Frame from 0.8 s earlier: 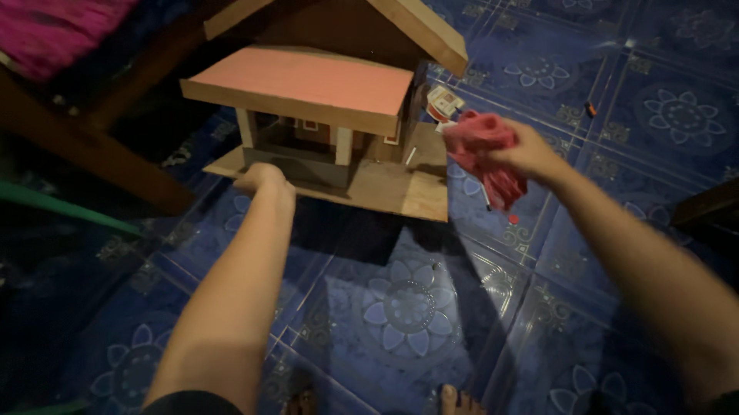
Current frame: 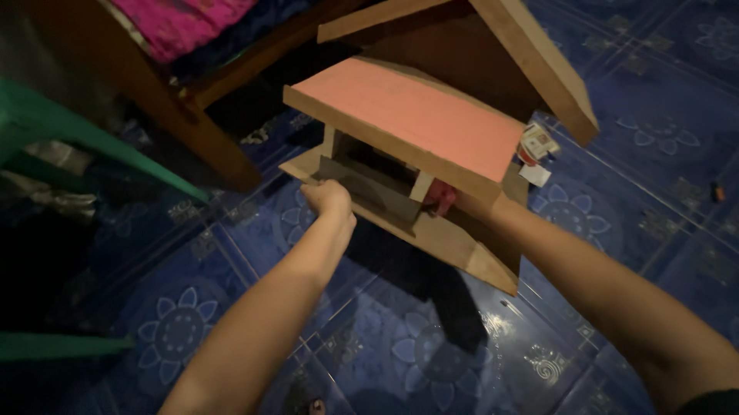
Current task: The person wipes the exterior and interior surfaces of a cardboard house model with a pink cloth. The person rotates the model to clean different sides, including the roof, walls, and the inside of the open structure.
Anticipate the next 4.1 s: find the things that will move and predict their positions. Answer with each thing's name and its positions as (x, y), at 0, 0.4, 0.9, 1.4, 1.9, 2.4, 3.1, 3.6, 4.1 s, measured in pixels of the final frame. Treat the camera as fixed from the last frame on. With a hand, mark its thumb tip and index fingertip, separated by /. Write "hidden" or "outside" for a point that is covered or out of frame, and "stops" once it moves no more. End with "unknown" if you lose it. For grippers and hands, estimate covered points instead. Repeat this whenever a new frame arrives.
cardboard house model: (433, 138) (440, 140) (440, 142) (441, 142) (435, 133) (429, 128) (427, 132) (431, 121) (434, 115)
pink cloth: (441, 197) (373, 159) (362, 163) (375, 163) (418, 169) (527, 209) (530, 217) (450, 173) (506, 172)
left hand: (327, 184)/(317, 180) (326, 182)/(320, 175) (331, 185)/(319, 177) (328, 184)/(321, 176) (334, 180)/(323, 176) (332, 175)/(325, 168) (333, 177)/(330, 170) (334, 173)/(329, 165) (334, 168)/(329, 162)
right hand: (434, 192)/(429, 167) (393, 171)/(384, 149) (387, 163)/(375, 145) (390, 164)/(373, 150) (442, 182)/(422, 175) (526, 215)/(538, 221) (526, 226)/(542, 218) (455, 167)/(461, 150) (491, 207)/(479, 187)

